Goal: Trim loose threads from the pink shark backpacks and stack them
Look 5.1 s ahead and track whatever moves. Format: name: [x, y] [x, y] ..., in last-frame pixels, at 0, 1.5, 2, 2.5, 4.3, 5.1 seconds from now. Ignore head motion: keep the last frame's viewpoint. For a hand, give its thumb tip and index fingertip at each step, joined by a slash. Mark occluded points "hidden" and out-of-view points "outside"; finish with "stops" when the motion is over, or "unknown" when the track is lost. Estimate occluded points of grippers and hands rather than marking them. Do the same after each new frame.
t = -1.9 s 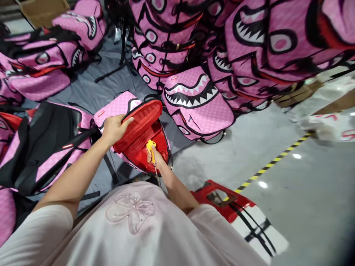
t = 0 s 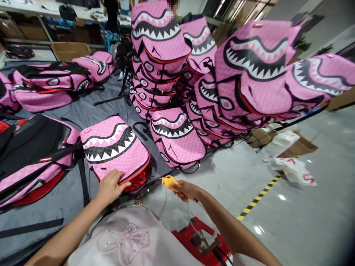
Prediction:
yellow air blow gun: [171, 183] hidden [160, 168] [146, 163] [167, 179] [157, 196]
pink shark backpack: [115, 154] [180, 127] stops
pink shark backpack: [34, 157] [14, 169] [24, 159] [103, 158] [117, 166] [124, 168]
left hand: [129, 185]/[127, 178] [81, 166]/[58, 158] [78, 164]/[72, 157] [99, 165]/[89, 155] [120, 174]/[125, 173] [95, 172]/[98, 173]

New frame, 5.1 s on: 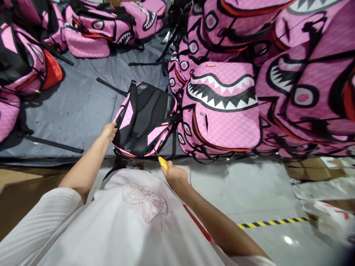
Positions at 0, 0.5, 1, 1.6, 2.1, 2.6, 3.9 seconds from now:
yellow air blow gun: [163, 163] [153, 153] [156, 156] [159, 163] [144, 171] hidden [136, 152]
pink shark backpack: [144, 121] [143, 119] [144, 118] [144, 119] [144, 114] [143, 118] [100, 116]
left hand: [116, 123]/[118, 125] [117, 120]/[124, 123] [118, 118]/[129, 123] [119, 118]/[127, 122] [126, 119]/[131, 122] [137, 149]/[146, 139] [118, 157]/[120, 156]
right hand: [162, 168]/[169, 168] [151, 156]/[157, 156] [154, 160]/[159, 159] [156, 168]/[159, 169] [143, 176]/[145, 177] unknown

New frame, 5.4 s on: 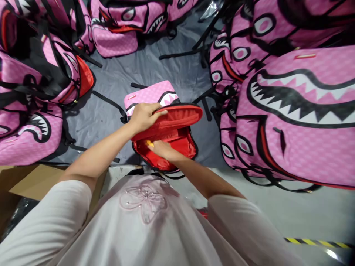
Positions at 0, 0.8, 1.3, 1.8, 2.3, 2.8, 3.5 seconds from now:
yellow air blow gun: [150, 145] [165, 137] [196, 149] [183, 148] [171, 147] [194, 148] [200, 163]
pink shark backpack: [161, 126] [149, 115] [152, 122] [157, 122] [166, 120] [161, 118] [166, 124]
left hand: [167, 110]/[160, 115] [153, 120]/[149, 123] [144, 115]/[144, 118] [157, 116]/[154, 119] [159, 106]/[155, 108] [158, 111]/[150, 113] [159, 119]/[155, 122]
right hand: [151, 152]/[156, 153] [165, 141]/[170, 141] [195, 153]/[197, 156] unknown

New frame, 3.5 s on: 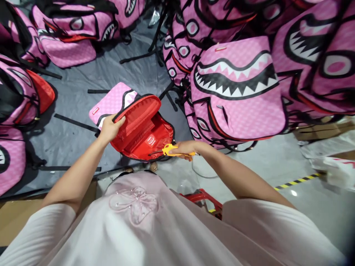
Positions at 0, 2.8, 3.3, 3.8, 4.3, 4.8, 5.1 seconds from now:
yellow air blow gun: [170, 150] hidden [139, 145] [152, 147] [165, 156] [191, 150] [184, 143]
pink shark backpack: [133, 122] hidden [263, 74] stops
pink shark backpack: hidden hidden hidden [94, 84] [121, 89] [114, 93] [133, 139]
left hand: [124, 119]/[121, 122] [62, 139]/[48, 138] outside [100, 104]/[90, 92] [93, 98]/[89, 101] [138, 128]/[142, 117] [127, 155]/[124, 149]

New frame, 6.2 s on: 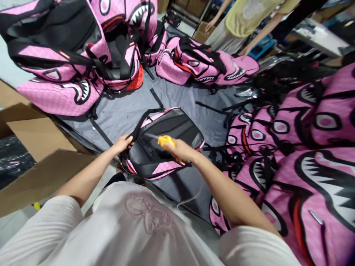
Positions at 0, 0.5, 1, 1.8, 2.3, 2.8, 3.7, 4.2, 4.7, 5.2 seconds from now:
yellow air blow gun: [166, 142] [214, 155] [223, 182] [197, 188] [163, 197] [163, 182] [168, 189] [161, 198] [152, 199] [142, 200]
pink shark backpack: [164, 144] [184, 149] [200, 170] [184, 165] [180, 157] [181, 155] [171, 155] [169, 151] [168, 147] [168, 146]
left hand: [134, 136]/[135, 135] [160, 174]/[166, 160] [162, 161]/[160, 158] [147, 147]/[144, 138] [137, 137]/[139, 139] [142, 139]/[146, 141] [143, 140]/[149, 142] [140, 137]/[148, 145] [144, 135]/[154, 147] [148, 137]/[155, 149]
right hand: [164, 143]/[165, 146] [209, 159]/[208, 160] [216, 186]/[210, 188] [194, 194]/[192, 191] [163, 203]/[166, 199] [161, 189]/[169, 183] [166, 195]/[169, 188] [158, 199]/[163, 198] unknown

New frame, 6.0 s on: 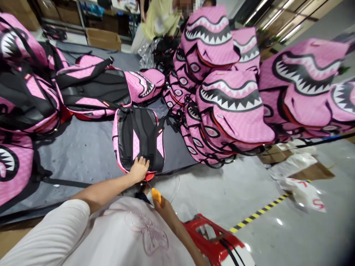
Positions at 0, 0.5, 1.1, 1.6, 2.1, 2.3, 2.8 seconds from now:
yellow air blow gun: [156, 196] [168, 187] [179, 194] [168, 163] [164, 159] [163, 157] [160, 182]
pink shark backpack: [139, 140] [147, 129] [147, 143] [159, 148] [150, 146] [146, 147] [143, 146]
left hand: [144, 169]/[149, 159] [143, 147]/[142, 146] [141, 160]/[146, 153] [163, 149]/[160, 149] [146, 141]/[146, 140] [153, 149]/[151, 149] [148, 137]/[147, 140]
right hand: [155, 198]/[153, 197] [166, 191]/[164, 180] [178, 196]/[174, 198] [170, 169]/[169, 168] unknown

